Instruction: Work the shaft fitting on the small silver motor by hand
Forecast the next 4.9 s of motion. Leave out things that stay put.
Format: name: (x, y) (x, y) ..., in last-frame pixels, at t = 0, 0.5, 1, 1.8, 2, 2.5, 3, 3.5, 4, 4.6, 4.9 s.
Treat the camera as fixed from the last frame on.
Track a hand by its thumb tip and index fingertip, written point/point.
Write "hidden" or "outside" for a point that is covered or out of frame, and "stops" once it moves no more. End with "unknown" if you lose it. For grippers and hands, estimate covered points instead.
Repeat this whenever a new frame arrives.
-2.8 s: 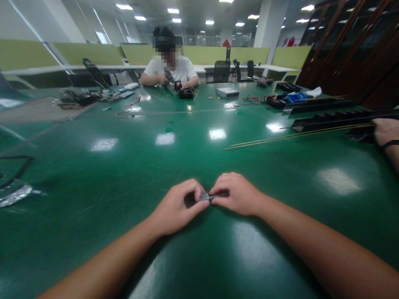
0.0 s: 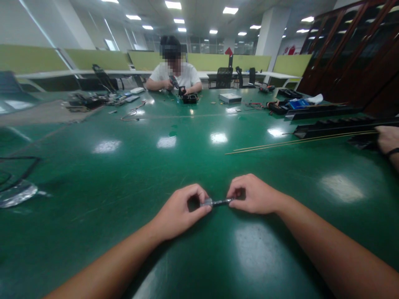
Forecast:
right hand: (232, 204)/(230, 203) (236, 201)/(234, 200) (222, 207)/(220, 205) (215, 208)/(213, 205) (215, 209)/(213, 206) (220, 210)/(217, 207) (222, 208)/(219, 206) (226, 207)/(223, 205) (229, 205)/(226, 204) (234, 202)/(230, 201) (236, 201)/(233, 200)

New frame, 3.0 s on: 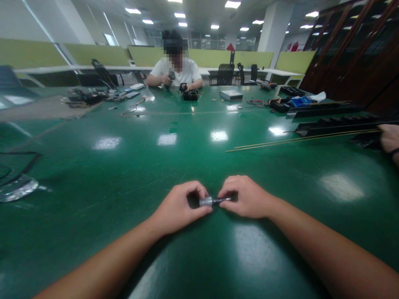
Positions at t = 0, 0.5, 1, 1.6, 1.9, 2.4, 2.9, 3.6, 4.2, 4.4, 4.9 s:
small silver motor with shaft fitting: (207, 202) (207, 201) (207, 202) (207, 201) (207, 201) (206, 201) (196, 205) (206, 202) stops
left hand: (210, 208)/(203, 203) (209, 208)/(203, 203) (210, 208)/(203, 203) (210, 208)/(203, 202) (209, 208)/(203, 202) (209, 207)/(203, 202) (197, 209)/(204, 189) (207, 205)/(202, 200) (206, 209)/(211, 200) (206, 213)/(210, 202) (209, 210)/(209, 203)
right hand: (222, 205)/(219, 203) (226, 204)/(223, 202) (229, 202)/(226, 201) (234, 199)/(230, 198) (236, 198)/(232, 197) (228, 203)/(226, 200) (216, 209)/(213, 205) stops

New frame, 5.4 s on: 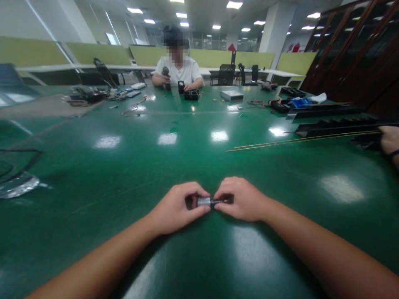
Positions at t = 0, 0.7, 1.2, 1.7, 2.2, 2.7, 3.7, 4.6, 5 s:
right hand: (216, 207)/(215, 204) (222, 207)/(220, 204) (228, 206)/(227, 204) (235, 203)/(232, 201) (234, 206)/(233, 201) (211, 207)/(210, 204) (216, 209)/(214, 205) (222, 207)/(220, 203) (225, 206)/(222, 203)

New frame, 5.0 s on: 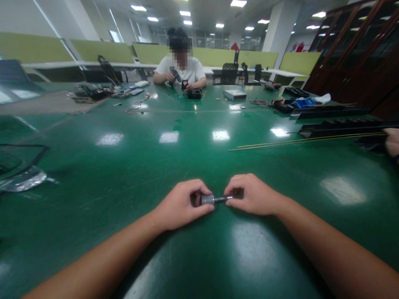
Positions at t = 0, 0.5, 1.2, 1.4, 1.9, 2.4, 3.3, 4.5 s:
right hand: (229, 204)/(226, 201) (234, 203)/(231, 200) (242, 200)/(239, 197) (231, 203)/(230, 199) (217, 201)/(216, 199) (220, 203)/(218, 199) (225, 202)/(223, 199) (234, 199)/(232, 198)

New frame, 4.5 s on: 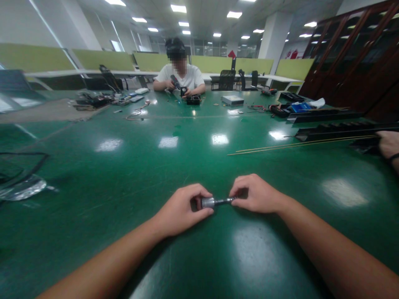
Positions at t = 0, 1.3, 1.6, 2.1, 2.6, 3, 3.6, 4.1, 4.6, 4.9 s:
right hand: (234, 203)/(231, 202) (217, 208)/(215, 205) (221, 209)/(218, 204) (222, 207)/(218, 204) (224, 208)/(221, 205) (228, 207)/(225, 203) (232, 204)/(229, 203) (235, 203)/(231, 201) (240, 201)/(237, 198) (240, 200)/(237, 197)

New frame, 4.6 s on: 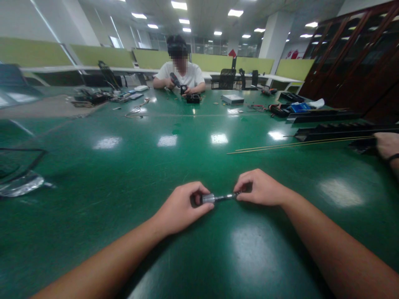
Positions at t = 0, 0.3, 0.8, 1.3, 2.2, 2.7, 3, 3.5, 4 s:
right hand: (239, 198)/(236, 195) (239, 198)/(236, 194) (218, 206)/(217, 203) (220, 204)/(217, 202) (228, 203)/(225, 199) (233, 201)/(230, 199) (234, 200)/(232, 197) (237, 201)/(235, 197) (238, 201)/(235, 198)

